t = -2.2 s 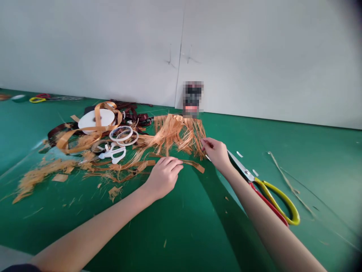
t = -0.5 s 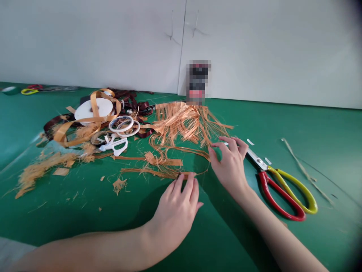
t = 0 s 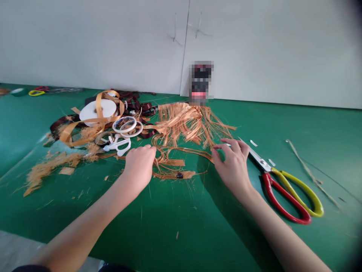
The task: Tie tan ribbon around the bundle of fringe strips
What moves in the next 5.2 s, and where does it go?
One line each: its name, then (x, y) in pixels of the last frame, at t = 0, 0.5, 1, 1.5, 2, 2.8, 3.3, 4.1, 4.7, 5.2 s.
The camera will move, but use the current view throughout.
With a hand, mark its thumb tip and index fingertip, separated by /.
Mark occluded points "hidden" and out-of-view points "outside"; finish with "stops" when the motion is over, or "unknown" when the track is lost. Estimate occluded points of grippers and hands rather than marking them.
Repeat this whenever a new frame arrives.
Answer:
bundle of tan fringe strips: (169, 168) (144, 163) (151, 164) (154, 164) (151, 165) (143, 166) (136, 170) (157, 164) (164, 167) (168, 164)
left hand: (142, 160)/(151, 162) (123, 154)/(131, 150) (133, 162)/(156, 144) (148, 167)/(163, 144) (145, 160)/(154, 151) (129, 146)/(139, 148) (128, 139)/(136, 139) (151, 151)/(152, 139) (172, 163)/(172, 149) (163, 149)/(166, 146)
right hand: (215, 150)/(213, 149) (213, 149)/(210, 149) (181, 157)/(172, 149) (160, 158)/(149, 157) (156, 156)/(152, 158) (160, 158)/(152, 163) (152, 167)/(150, 169) (167, 161)/(172, 159) (172, 164)/(172, 162) (182, 159)/(183, 161)

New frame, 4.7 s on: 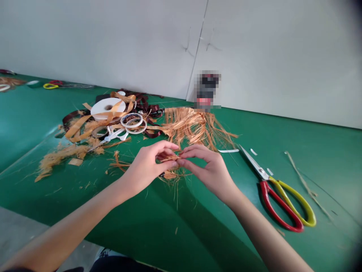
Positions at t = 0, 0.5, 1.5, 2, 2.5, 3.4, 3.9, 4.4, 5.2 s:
bundle of tan fringe strips: (171, 165) (175, 162) (185, 161) (185, 165) (191, 165) (215, 154) (283, 144) (256, 143) (222, 150)
left hand: (179, 161)/(179, 149) (172, 149)/(174, 146) (170, 154)/(170, 147) (189, 158)/(189, 161) (203, 170)/(196, 157) (191, 177)/(188, 171) (175, 184)/(179, 169) (172, 171)/(167, 168) (184, 164)/(185, 153)
right hand: (179, 163)/(179, 161) (188, 160)/(188, 161) (207, 151)/(210, 149) (213, 161)/(207, 152) (199, 156)/(197, 158) (258, 127)/(256, 132) (331, 134)/(326, 135) (278, 133)/(274, 137) (234, 144)/(236, 142)

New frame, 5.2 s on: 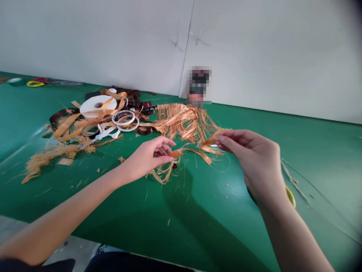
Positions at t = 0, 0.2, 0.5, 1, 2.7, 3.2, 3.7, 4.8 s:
bundle of tan fringe strips: (208, 142) (189, 174) (159, 173) (166, 174) hidden (175, 192) (174, 185) (185, 162)
left hand: (174, 158)/(175, 147) (176, 156)/(175, 146) (180, 155)/(181, 148) (183, 168)/(183, 158) (164, 134)/(161, 133) (184, 146)/(187, 131) (185, 150)/(191, 130) (143, 144)/(148, 142)
right hand: (219, 136)/(221, 134) (201, 178)/(206, 169) (178, 155)/(181, 154) (187, 145)/(192, 140) unknown

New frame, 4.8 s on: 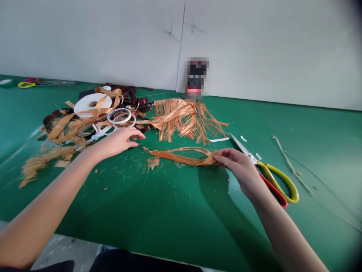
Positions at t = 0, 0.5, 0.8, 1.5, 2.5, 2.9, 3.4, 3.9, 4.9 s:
bundle of tan fringe strips: (184, 159) (188, 163) (189, 155) (191, 152) (184, 154) stops
white ribbon spool: (93, 105) (93, 105) (93, 105) (93, 105) (93, 105) (93, 105) (89, 100) (98, 106) (120, 121)
long tan satin ribbon: (71, 125) (71, 125) (71, 125) (71, 125) (71, 125) (71, 125) (71, 125) (71, 125) (104, 92)
left hand: (140, 143)/(145, 140) (169, 168)/(171, 140) (185, 162)/(185, 166) (170, 154)/(172, 146) unknown
right hand: (213, 155)/(216, 155) (210, 157)/(215, 156) (201, 148)/(203, 142) (210, 154)/(211, 150) (225, 149)/(224, 148) (230, 149)/(229, 147) (229, 149)/(228, 148) (229, 150)/(226, 148) (226, 150)/(225, 150)

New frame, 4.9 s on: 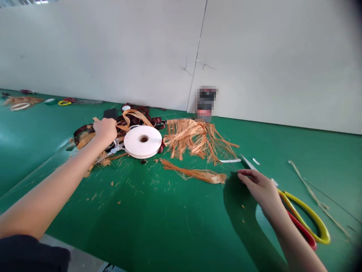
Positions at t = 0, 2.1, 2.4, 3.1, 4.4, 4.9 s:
long tan satin ribbon: (131, 116) (172, 173) (171, 179) (171, 206) (171, 197) (166, 201)
left hand: (121, 129)/(118, 124) (134, 159)/(136, 162) (116, 122)/(114, 116) (166, 141)/(167, 137) (148, 133)/(148, 136) (145, 125)/(144, 131)
right hand: (239, 174)/(237, 172) (213, 206)/(208, 222) (189, 222)/(187, 228) (189, 221)/(186, 221) (187, 219)/(181, 204) (180, 221)/(175, 211)

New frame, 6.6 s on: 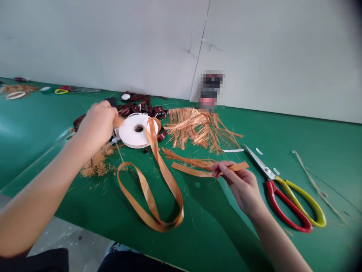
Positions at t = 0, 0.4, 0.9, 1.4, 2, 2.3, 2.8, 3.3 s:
long tan satin ribbon: (158, 193) (158, 193) (158, 193) (158, 193) (151, 179) (154, 195) (186, 180) (172, 149)
short tan ribbon piece: (206, 172) (208, 176) (218, 190) (133, 109) (137, 110) stops
left hand: (126, 124)/(125, 115) (133, 131)/(141, 123) (193, 176)/(196, 180) (152, 113)/(151, 109) (157, 130)/(157, 134) (188, 166)/(187, 169) (158, 200)/(166, 186) (126, 118)/(135, 108)
right hand: (220, 165)/(216, 170) (214, 180)/(214, 175) (205, 190)/(204, 181) (207, 179)/(203, 171) (204, 179)/(201, 172) (203, 185)/(199, 163) (264, 170)/(258, 169) (242, 162)/(239, 161)

